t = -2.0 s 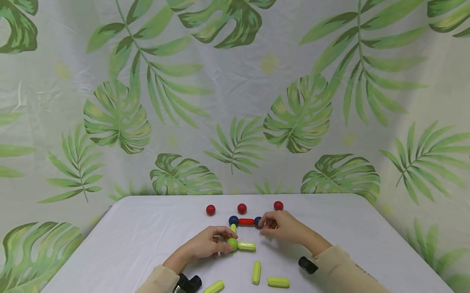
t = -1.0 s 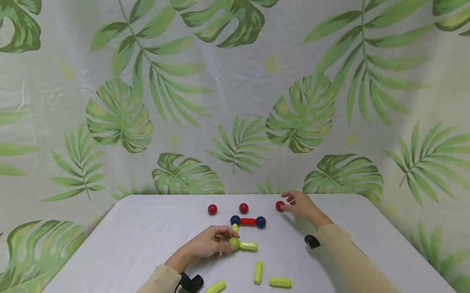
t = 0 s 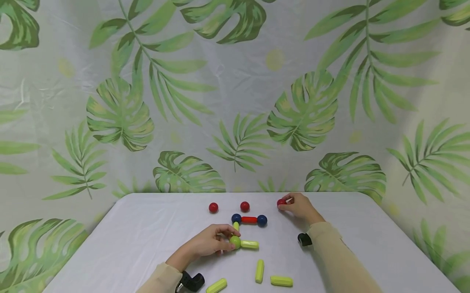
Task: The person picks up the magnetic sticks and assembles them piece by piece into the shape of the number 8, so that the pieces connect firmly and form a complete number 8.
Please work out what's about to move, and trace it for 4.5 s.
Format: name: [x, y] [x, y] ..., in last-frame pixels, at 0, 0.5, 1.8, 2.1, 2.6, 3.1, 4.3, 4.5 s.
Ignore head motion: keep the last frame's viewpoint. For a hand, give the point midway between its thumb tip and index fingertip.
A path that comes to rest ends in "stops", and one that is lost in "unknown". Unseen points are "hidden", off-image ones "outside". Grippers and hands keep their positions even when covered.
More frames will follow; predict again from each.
red magnetic ball: [282, 203] [282, 206] [278, 226] [274, 231] [269, 238] [265, 242] stops
right hand: [284, 203] [284, 205] [280, 226] [277, 230] [270, 238] [267, 241] stops

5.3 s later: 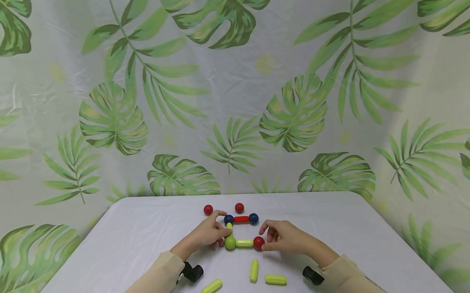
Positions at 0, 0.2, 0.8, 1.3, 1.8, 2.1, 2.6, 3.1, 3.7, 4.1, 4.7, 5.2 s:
lime green magnetic stick: [254, 271] [254, 271] [254, 271] [254, 272] [254, 272] [252, 273] [250, 267] [256, 234] [260, 226] stops
right hand: [264, 241] [264, 243] [259, 263] [259, 268] [256, 270] [255, 272] [252, 267] [258, 236] [262, 227] [261, 230] stops

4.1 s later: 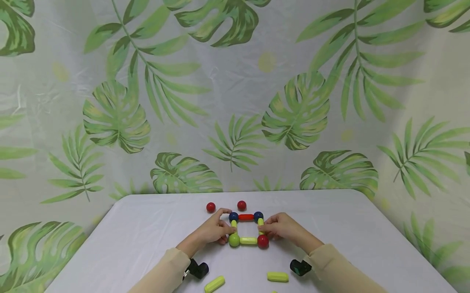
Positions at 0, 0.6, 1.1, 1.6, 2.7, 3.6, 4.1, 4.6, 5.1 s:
left hand: [238, 220] [238, 220] [238, 220] [239, 221] [239, 220] [237, 223] [232, 238] [223, 264] [220, 277]
right hand: [263, 228] [264, 229] [263, 229] [264, 229] [264, 228] [268, 225] [261, 227] [246, 234] [241, 238]

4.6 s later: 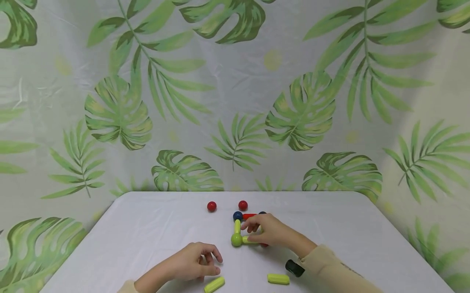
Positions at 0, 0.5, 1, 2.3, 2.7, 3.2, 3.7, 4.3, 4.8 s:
lime green magnetic stick: [214, 285] [215, 284] [216, 285] [224, 274] [229, 266] [235, 255] stops
left hand: [224, 265] [221, 278] [220, 283] [229, 271] [234, 264] [239, 254] [240, 252] stops

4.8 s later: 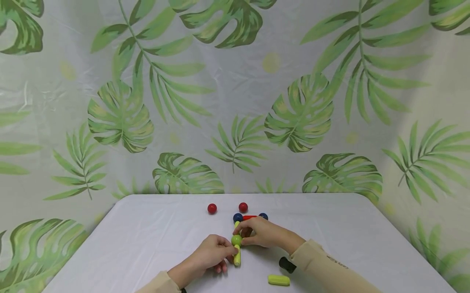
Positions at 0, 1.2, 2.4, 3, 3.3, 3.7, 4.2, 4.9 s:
red magnetic ball: [212, 208] [212, 208] [212, 209] [213, 208] [215, 210] [221, 212] [225, 221] [224, 255]
left hand: [240, 251] [216, 207] [218, 205] [219, 207] [220, 209] [226, 211] [230, 221] [228, 252]

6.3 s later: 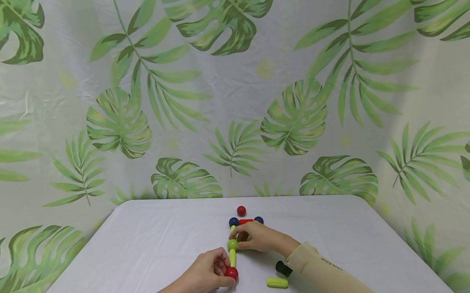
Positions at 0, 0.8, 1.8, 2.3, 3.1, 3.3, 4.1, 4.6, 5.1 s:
lime green magnetic stick: [277, 282] [277, 282] [277, 282] [277, 282] [277, 282] [277, 282] [275, 280] [267, 275] [257, 274]
right hand: [237, 243] [237, 243] [249, 239] [265, 250] [277, 274] [278, 275] [279, 278] [271, 272] [261, 272]

